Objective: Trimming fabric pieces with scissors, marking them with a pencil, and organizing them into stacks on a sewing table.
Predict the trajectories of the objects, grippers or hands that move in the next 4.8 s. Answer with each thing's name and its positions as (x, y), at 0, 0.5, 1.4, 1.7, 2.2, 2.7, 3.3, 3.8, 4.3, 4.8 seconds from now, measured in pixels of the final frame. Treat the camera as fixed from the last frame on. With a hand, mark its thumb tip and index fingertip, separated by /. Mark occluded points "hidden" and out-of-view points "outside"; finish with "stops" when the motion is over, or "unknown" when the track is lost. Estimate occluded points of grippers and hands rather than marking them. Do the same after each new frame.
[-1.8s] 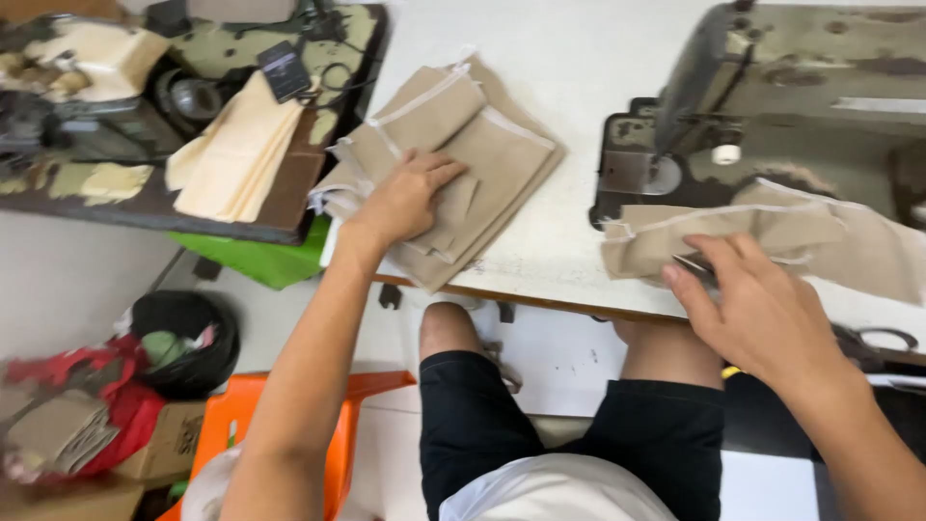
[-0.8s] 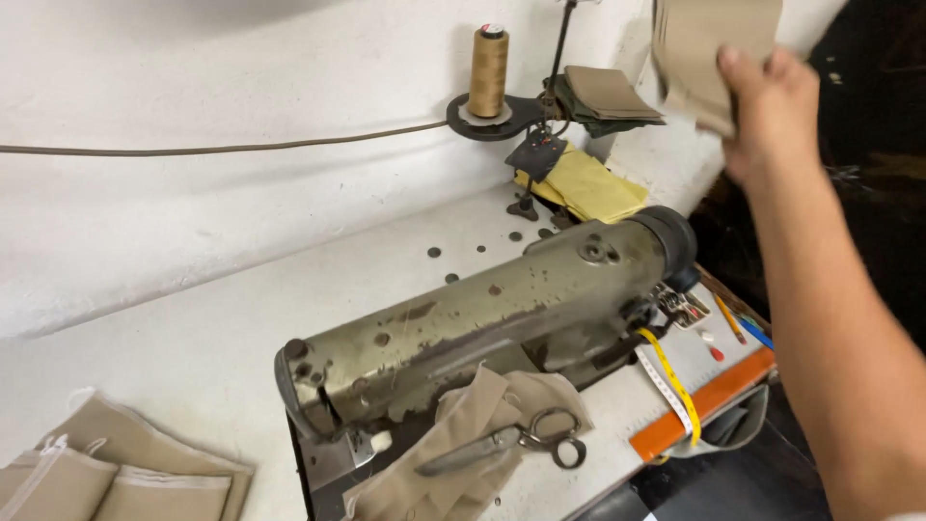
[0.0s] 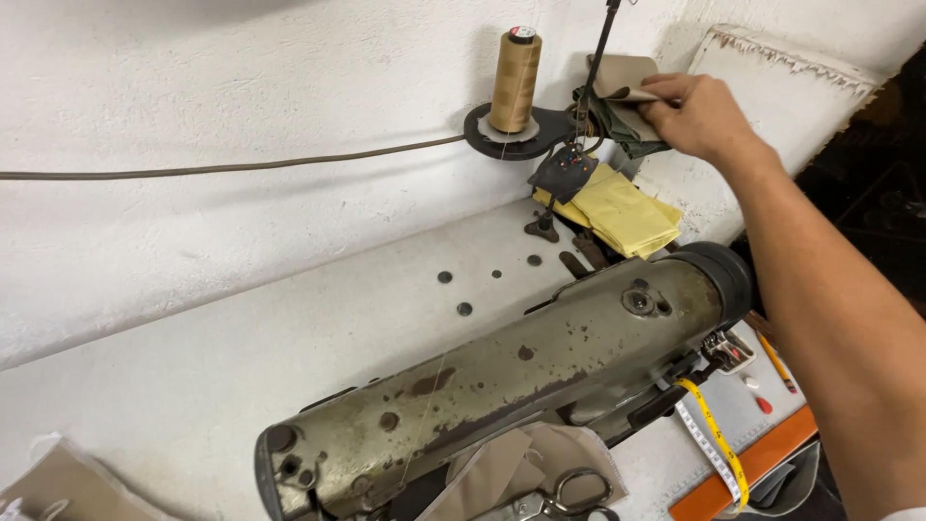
large metal scissors: (543, 505) (543, 505) (609, 505) (573, 484) stops
beige fabric scraps: (514, 470) outside (470, 492) (454, 503) (413, 513) outside outside outside (719, 377) hidden
small beige fabric pieces: (629, 84) hidden hidden hidden (663, 127) (663, 127) hidden hidden hidden hidden
dark thread spool: hidden hidden (715, 315) (715, 315) (715, 315) (710, 252) (714, 254) (719, 257) (719, 257) hidden
beige trouser panel: (80, 489) (80, 489) (80, 489) (80, 489) (80, 489) (80, 489) (80, 489) (80, 489) (80, 489) outside
right hand: (646, 110)/(636, 92) outside/(536, 479) outside/(605, 511) outside/(587, 491) (750, 401)/(727, 389) (690, 268)/(711, 253) outside outside (741, 324)/(752, 315) outside

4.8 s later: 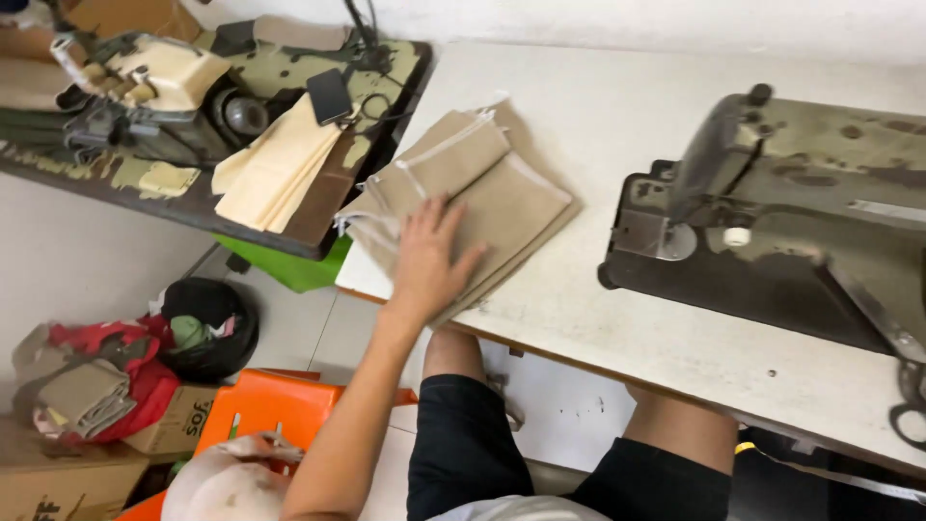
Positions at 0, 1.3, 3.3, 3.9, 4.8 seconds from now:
large metal scissors: (894, 342) (894, 342) hidden hidden (864, 344)
folded beige fabric panel: (434, 166) (512, 255) (378, 389) hidden hidden
beige trouser panel: (499, 217) (548, 313) (567, 278) (552, 272) (529, 264)
left hand: (494, 256)/(478, 218) (489, 278)/(507, 268) (301, 399)/(302, 390) (416, 264)/(414, 267) (434, 297)/(410, 272)
right hand: (845, 407)/(845, 387) (536, 359)/(541, 324) (589, 293)/(604, 277) unknown

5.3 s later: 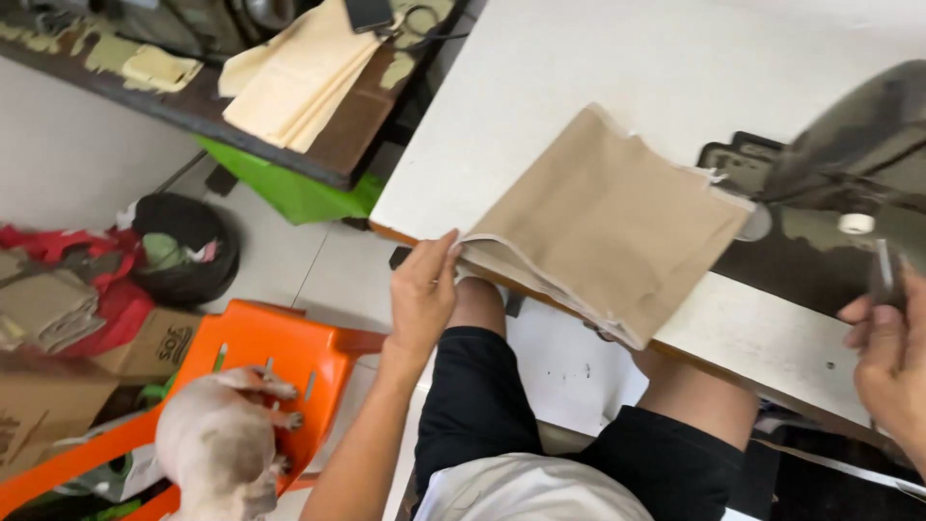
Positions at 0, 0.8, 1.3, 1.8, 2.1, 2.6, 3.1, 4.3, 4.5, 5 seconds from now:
large metal scissors: (886, 297) (486, 294) (495, 299) (504, 301) (499, 313) (487, 313) (637, 278) (698, 298) (679, 285) (752, 302)
beige trouser panel: (615, 224) (546, 221) (544, 224) (545, 223) (555, 225) (572, 223) (593, 214) (559, 179) stops
left hand: (455, 249)/(457, 232) (445, 284)/(440, 281) (445, 282)/(445, 287) (435, 284)/(433, 285) (434, 296)/(429, 291) (452, 300)/(451, 298) (563, 266)/(553, 239) (586, 233)/(593, 233) (585, 235)/(587, 236) (619, 266)/(626, 236)
right hand: (877, 307)/(867, 286) (467, 292)/(485, 282) (478, 297)/(493, 288) (489, 305)/(504, 294) (478, 311)/(495, 297) (469, 306)/(480, 296) (602, 263)/(601, 258) (622, 277)/(621, 275) (607, 261)/(611, 267) (699, 255)/(681, 266)

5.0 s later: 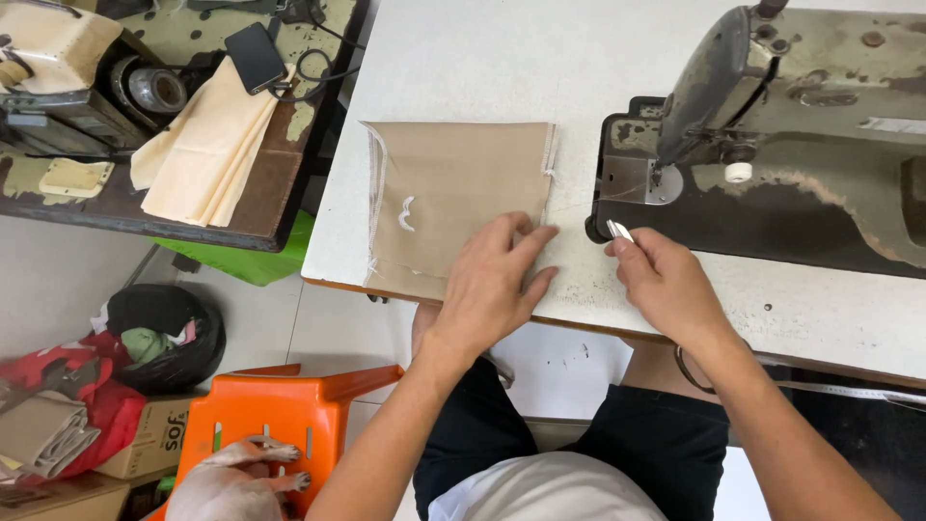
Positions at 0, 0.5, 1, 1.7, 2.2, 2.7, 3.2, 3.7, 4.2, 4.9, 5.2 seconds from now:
large metal scissors: (654, 289) (605, 292) (613, 284) (636, 256) (618, 234) (691, 316) (693, 326) (699, 326) (700, 317) (532, 286) (515, 287)
beige trouser panel: (460, 203) (463, 208) (465, 205) (467, 222) (464, 221) (469, 210) (466, 206) (474, 210) (486, 149) (450, 160) (441, 159)
left hand: (546, 269)/(543, 239) (509, 241)/(512, 241) (526, 239)/(520, 251) (541, 186)/(544, 189) (547, 181)/(542, 186) (442, 291)/(450, 302) (511, 294)/(508, 265) (479, 183)/(487, 187) (516, 194)/(517, 170) (431, 271)/(428, 277) (424, 275)/(422, 284)
right hand: (619, 240)/(609, 253) (547, 276)/(551, 279) (554, 248)/(559, 265) (579, 225)/(582, 241) (569, 194)/(572, 204) (648, 247)/(637, 269) (659, 265)/(645, 286) (675, 267)/(654, 282) (677, 270)/(659, 279) (459, 280)/(477, 276) (445, 273)/(465, 273)

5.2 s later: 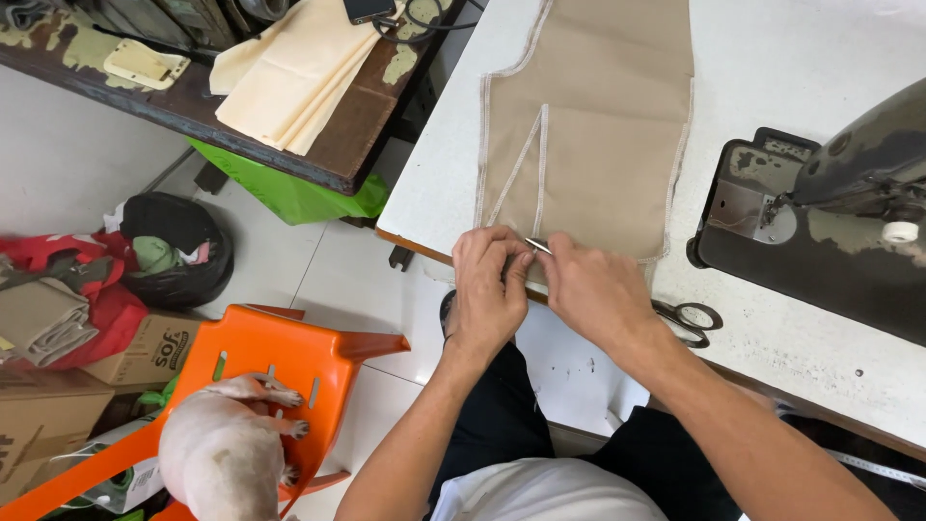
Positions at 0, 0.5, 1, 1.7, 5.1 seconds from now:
large metal scissors: (619, 289) (672, 271) (715, 274) outside hidden
beige trouser panel: (590, 137) (587, 150) (553, 251) (542, 263) (490, 358)
left hand: (529, 255)/(523, 262) (503, 273)/(511, 298) (457, 299)/(459, 316) (578, 136)/(559, 108) (259, 91)/(258, 92)
right hand: (547, 257)/(563, 262) (599, 261)/(614, 250) (617, 250)/(621, 237) (821, 285)/(820, 260) (631, 276)/(615, 266)

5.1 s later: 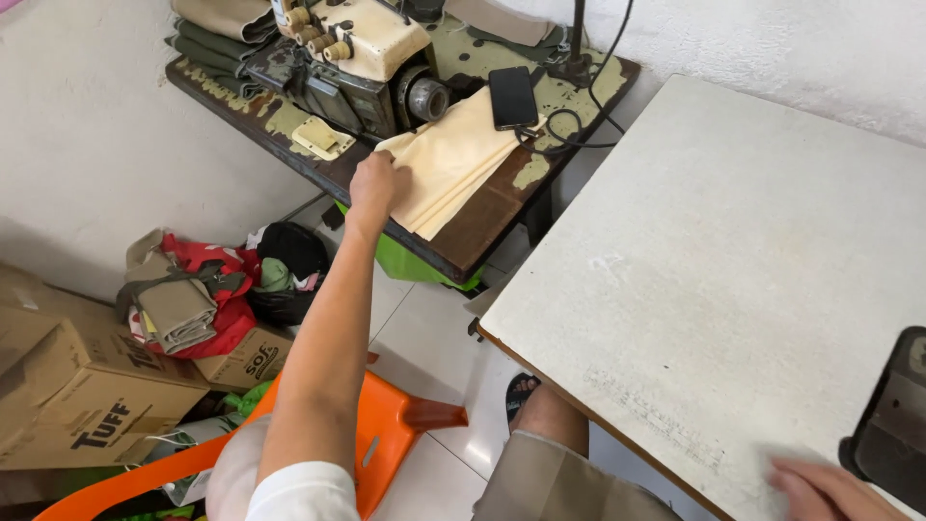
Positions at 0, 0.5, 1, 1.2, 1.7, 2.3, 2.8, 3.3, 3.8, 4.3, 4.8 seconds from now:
cream fabric pieces: (449, 162) (463, 168) (461, 168) (461, 161) (411, 143) (442, 194) (424, 213) (451, 166) (421, 133) (627, 266) (724, 417)
left hand: (399, 174)/(397, 172) (429, 165)/(416, 143) (428, 169)/(418, 170) (428, 154)/(420, 157) (395, 84)/(393, 88) (411, 176)/(402, 163) (482, 225)/(465, 211) (478, 88)/(474, 95) (321, 8)/(329, 53) outside/(648, 79) (747, 349)/(730, 336)
right hand: (756, 459)/(734, 440) (499, 233)/(494, 199) (504, 136)/(543, 95) (492, 122)/(543, 83) (539, 135)/(569, 88) (684, 319)/(698, 281) (686, 314)/(691, 285) (684, 313)/(689, 281) (686, 318)/(690, 283) (668, 344)/(670, 299) (838, 447)/(823, 418)

